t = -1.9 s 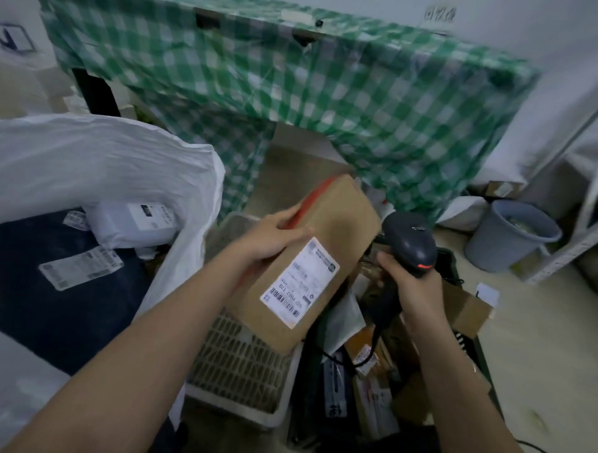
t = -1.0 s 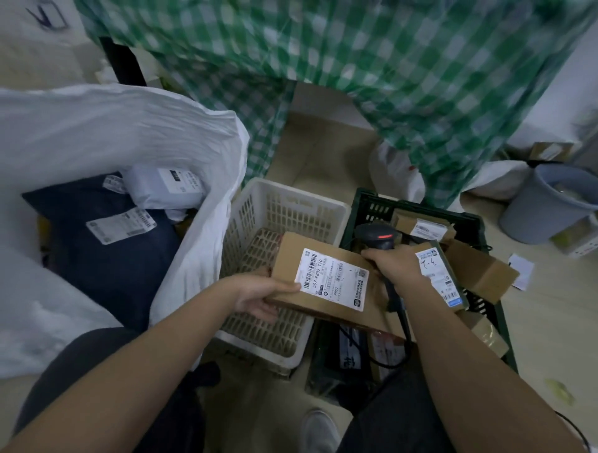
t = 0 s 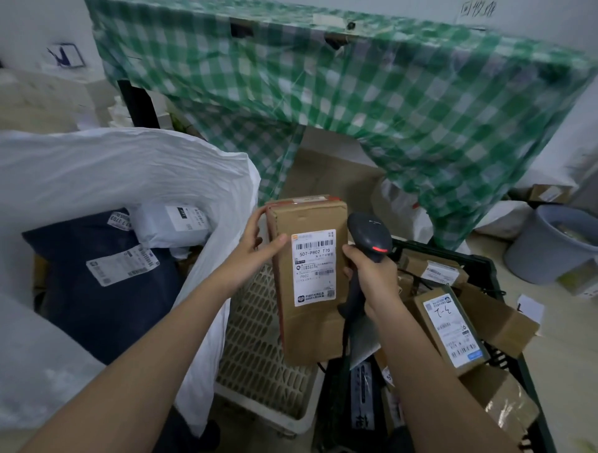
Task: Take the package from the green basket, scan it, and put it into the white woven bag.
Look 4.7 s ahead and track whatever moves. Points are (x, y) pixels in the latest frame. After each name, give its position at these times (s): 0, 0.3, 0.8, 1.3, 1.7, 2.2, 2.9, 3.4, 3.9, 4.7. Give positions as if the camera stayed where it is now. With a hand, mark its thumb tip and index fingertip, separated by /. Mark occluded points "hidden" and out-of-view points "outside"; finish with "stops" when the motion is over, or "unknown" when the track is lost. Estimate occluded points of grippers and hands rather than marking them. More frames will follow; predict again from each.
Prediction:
black barcode scanner: (367, 248) (366, 250) (307, 268) (304, 276) (333, 258) (315, 218) (254, 234) (249, 221) (272, 233) (470, 323)
long cardboard box with red tape: (311, 280) (306, 281) (262, 286) (262, 283) (268, 274) (189, 188) (177, 227) (168, 247) (153, 244) (150, 244)
flat white mailer: (364, 341) (364, 341) (364, 341) (364, 341) (364, 341) (364, 341) (364, 341) (364, 341) (364, 341) (386, 339)
left hand: (293, 233)/(272, 203) (299, 259)/(269, 201) (246, 254)/(204, 210) (245, 251)/(203, 207) (241, 243)/(198, 198) (110, 122)/outside (146, 256)/(158, 225) (162, 257)/(174, 224) (172, 238)/(171, 213) (396, 318)/(388, 304)
right hand: (344, 247)/(350, 247) (343, 247)/(349, 246) (285, 273)/(293, 287) (289, 290)/(297, 302) (310, 268)/(313, 274) (288, 222)/(292, 233) (234, 237)/(246, 237) (240, 236)/(246, 234) (254, 240)/(259, 244) (444, 318)/(449, 317)

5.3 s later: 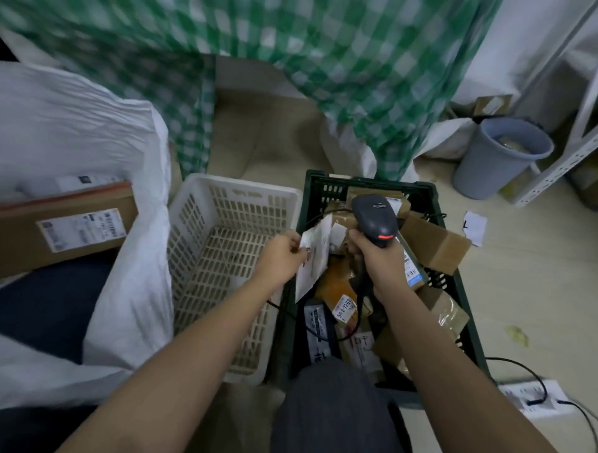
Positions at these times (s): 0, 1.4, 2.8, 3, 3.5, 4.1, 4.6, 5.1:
black barcode scanner: (375, 233) (210, 215) (154, 219) (194, 216) (354, 236) (402, 243) (383, 219) (256, 195)
flat white mailer: (314, 256) (156, 232) (70, 294) stops
small box with orange tape: (338, 292) (338, 292) (338, 292) (338, 292) (338, 292) (347, 292) (331, 237) (198, 200)
left hand: (303, 248)/(301, 247) (102, 226)/(108, 218) outside (69, 210)/(56, 185) (291, 257)/(287, 245) (361, 277)/(327, 272) (325, 237)/(305, 221) (194, 217)/(177, 199)
right hand: (350, 234)/(355, 234) (189, 228)/(208, 238) (141, 238)/(151, 247) (178, 235)/(185, 239) (333, 248)/(338, 248) (385, 257)/(390, 255) (362, 225)/(368, 229) (227, 201)/(238, 188)

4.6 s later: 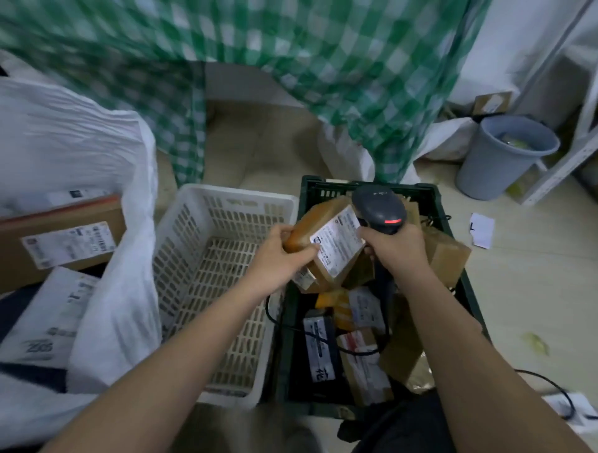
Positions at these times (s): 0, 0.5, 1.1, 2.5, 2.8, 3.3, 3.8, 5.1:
black barcode scanner: (380, 221) (240, 200) (202, 214) (170, 206) (164, 212) (325, 226) (446, 255) (393, 217)
small box with orange tape: (325, 243) (186, 207) (150, 232) (88, 211) (23, 311) stops
green-taped box marked 3-2: (363, 269) (363, 269) (363, 269) (363, 269) (363, 269) (363, 269) (391, 287) (337, 250)
left hand: (318, 244)/(298, 227) (171, 226)/(156, 208) (109, 244)/(100, 230) (0, 204)/outside (19, 217)/outside (244, 223)/(242, 211) (392, 282)/(374, 256) (317, 240)/(298, 222)
right hand: (359, 229)/(365, 233) (208, 208)/(220, 194) (178, 226)/(193, 234) (153, 224)/(156, 237) (148, 233)/(149, 240) (304, 240)/(307, 243) (420, 266)/(428, 265) (371, 225)/(379, 227)

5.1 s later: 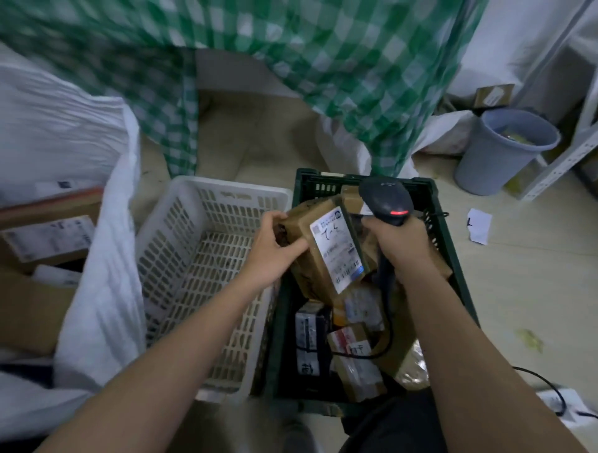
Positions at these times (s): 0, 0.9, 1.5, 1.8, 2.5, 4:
black barcode scanner: (387, 213) (239, 182) (162, 196) (152, 203) (165, 234) (133, 227)
green-taped box marked 3-2: (326, 247) (109, 229) (52, 217) (64, 233) (96, 224) outside
left hand: (308, 236)/(290, 217) (100, 236)/(64, 198) (29, 216)/(56, 226) (56, 247)/(83, 241) (95, 233)/(92, 223) outside
right hand: (364, 221)/(372, 223) (205, 191)/(220, 184) (131, 213)/(143, 198) (130, 227)/(133, 206) (146, 249)/(155, 255) (112, 243)/(116, 248)

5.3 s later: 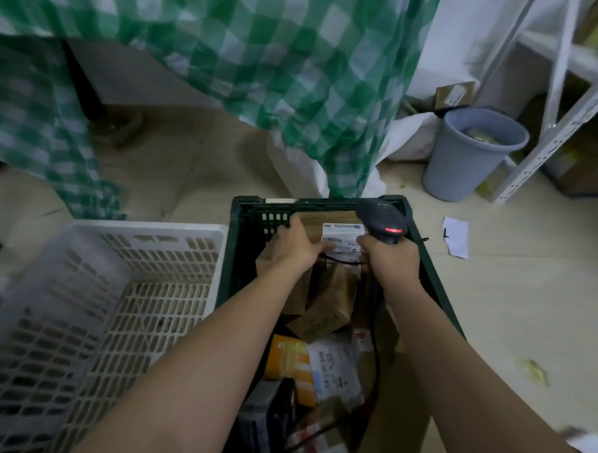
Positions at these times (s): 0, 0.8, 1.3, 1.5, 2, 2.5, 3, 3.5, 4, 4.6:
black barcode scanner: (381, 230) (356, 204) (64, 326) (9, 382) (86, 299) (58, 328) (25, 414) outside outside (279, 327)
flat cardboard box with blue-striped label: (329, 232) (279, 221) (13, 358) (2, 430) (29, 329) outside outside outside outside outside
left hand: (334, 242)/(302, 218) (257, 232)/(241, 200) outside outside outside outside outside outside outside (129, 317)/(133, 294)
right hand: (359, 240)/(363, 245) (329, 210)/(340, 213) (19, 395)/(56, 335) outside/(4, 385) (12, 326)/(59, 300) (7, 364)/(55, 347) outside outside outside (243, 343)/(257, 346)

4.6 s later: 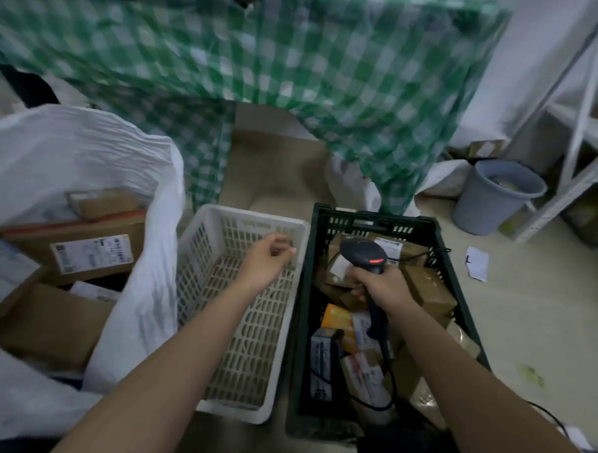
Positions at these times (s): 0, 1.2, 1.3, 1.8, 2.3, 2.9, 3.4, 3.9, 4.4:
black barcode scanner: (366, 264) (379, 248) (384, 253) (389, 259) (416, 254) (407, 246) (366, 210) (305, 234) (282, 225)
cardboard box marked 2490: (353, 299) (353, 299) (353, 299) (353, 299) (388, 271) (382, 270) (323, 256) (237, 283) (210, 267)
small taped box with white sticker: (338, 266) (362, 246) (363, 249) (361, 250) (366, 253) (366, 253) hidden hidden hidden
left hand: (294, 247)/(289, 240) (353, 259)/(362, 268) (347, 258)/(350, 259) (361, 272)/(347, 261) (391, 292)/(375, 263) (380, 272)/(362, 247) (297, 238)/(283, 220) (222, 244)/(216, 219) (186, 229)/(185, 222)
right hand: (347, 270)/(353, 273) (366, 251)/(372, 249) (371, 257)/(376, 257) (375, 263)/(378, 267) (396, 253)/(402, 256) (390, 248)/(396, 250) (345, 208)/(355, 209) (280, 240)/(289, 234) (256, 227)/(260, 226)

